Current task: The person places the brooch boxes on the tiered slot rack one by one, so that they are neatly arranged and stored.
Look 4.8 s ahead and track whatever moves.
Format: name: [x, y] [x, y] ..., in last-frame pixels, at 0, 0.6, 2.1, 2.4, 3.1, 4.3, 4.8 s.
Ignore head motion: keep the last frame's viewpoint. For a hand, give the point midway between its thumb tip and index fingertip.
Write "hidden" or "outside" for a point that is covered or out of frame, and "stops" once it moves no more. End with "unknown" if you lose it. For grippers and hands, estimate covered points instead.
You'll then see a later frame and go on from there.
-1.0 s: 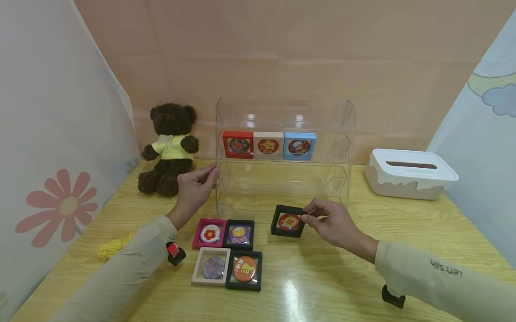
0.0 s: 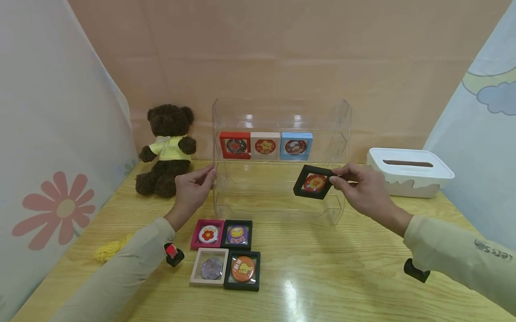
black box with red and gold brooch: [314, 182] [331, 156] [335, 125] [333, 126] [328, 138] [327, 146] [326, 147]
right hand: [338, 179] [357, 150] [362, 115] [358, 117] [351, 129] [347, 139] [348, 139]

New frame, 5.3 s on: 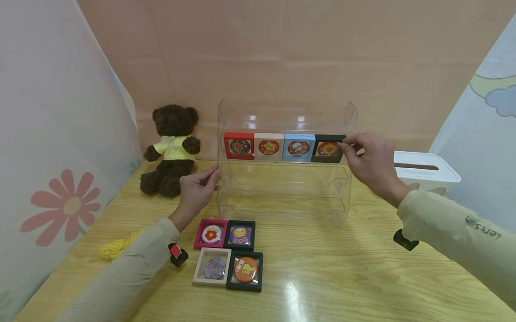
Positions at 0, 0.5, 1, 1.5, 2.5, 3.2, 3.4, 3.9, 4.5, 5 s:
black box with orange brooch: [245, 270] [245, 270] [245, 270] [246, 270] [250, 272] [259, 278] [265, 280] [281, 272] [289, 248] [292, 220]
right hand: [348, 145] [302, 202] [278, 254] [265, 271] [263, 277] [275, 275] [281, 274] [297, 265] [307, 244] [312, 217]

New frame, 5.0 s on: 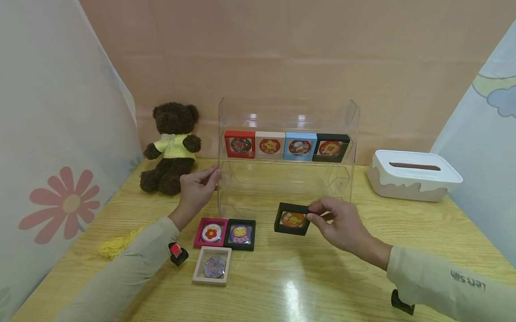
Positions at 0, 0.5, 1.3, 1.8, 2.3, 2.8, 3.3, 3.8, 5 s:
black box with orange brooch: [293, 219] [289, 197] [270, 174] [255, 163] [247, 162] [240, 169] [237, 174] stops
right hand: [313, 217] [310, 196] [290, 172] [274, 160] [263, 160] [255, 165] [251, 168] [249, 171] [255, 185]

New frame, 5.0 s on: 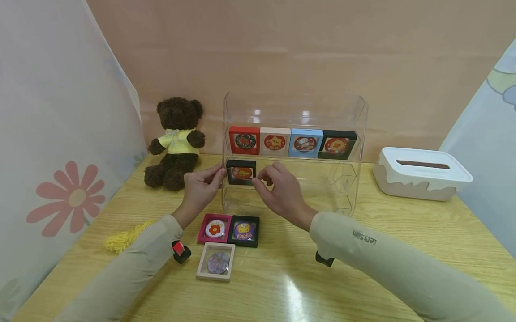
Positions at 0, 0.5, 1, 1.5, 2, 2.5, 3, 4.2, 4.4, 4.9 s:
black box with purple and yellow brooch: [244, 231] [244, 231] [244, 231] [244, 231] [244, 230] [245, 230] [246, 231] [256, 218] [258, 213] [267, 197]
right hand: [259, 182] [260, 209] [260, 227] [260, 231] [258, 230] [257, 230] [257, 231] [269, 213] [272, 209] [282, 192]

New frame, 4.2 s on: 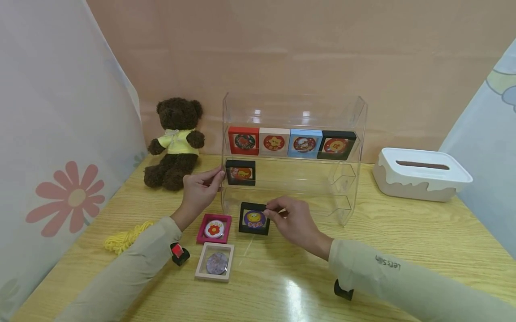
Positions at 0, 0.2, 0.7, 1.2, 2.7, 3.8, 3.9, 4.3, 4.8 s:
black box with purple and yellow brooch: [255, 218] [257, 214] [266, 197] [272, 182] [273, 167] [270, 174] stops
right hand: [268, 213] [271, 209] [281, 193] [287, 176] [288, 161] [283, 168] [282, 169] [282, 169] [276, 183]

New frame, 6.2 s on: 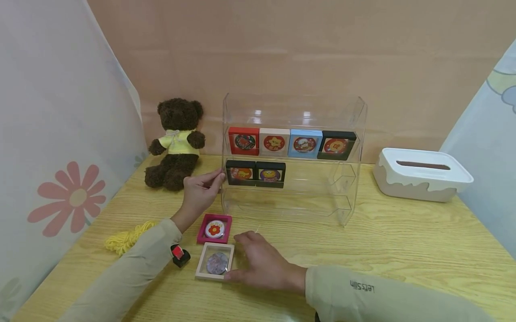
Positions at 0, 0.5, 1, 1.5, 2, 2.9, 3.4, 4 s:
beige box with lilac brooch: [215, 262] [215, 262] [223, 267] [229, 269] [246, 272] [280, 241] [295, 215] [305, 189]
right hand: [230, 261] [229, 264] [236, 272] [244, 269] [261, 267] [298, 240] [316, 214] [328, 187]

